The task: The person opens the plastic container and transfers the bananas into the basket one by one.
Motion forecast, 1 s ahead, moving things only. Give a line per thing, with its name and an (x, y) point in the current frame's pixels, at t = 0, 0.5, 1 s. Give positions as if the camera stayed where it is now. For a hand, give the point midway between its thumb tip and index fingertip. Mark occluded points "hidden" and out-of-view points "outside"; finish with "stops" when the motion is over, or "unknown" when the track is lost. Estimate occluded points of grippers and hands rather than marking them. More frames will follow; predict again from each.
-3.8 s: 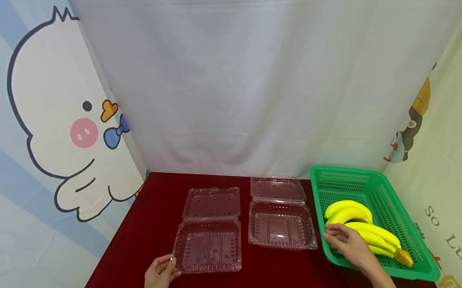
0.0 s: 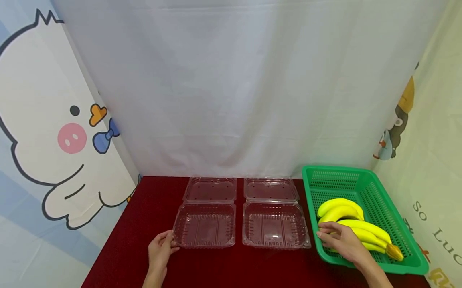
right hand: (310, 224) (315, 219) (313, 214)

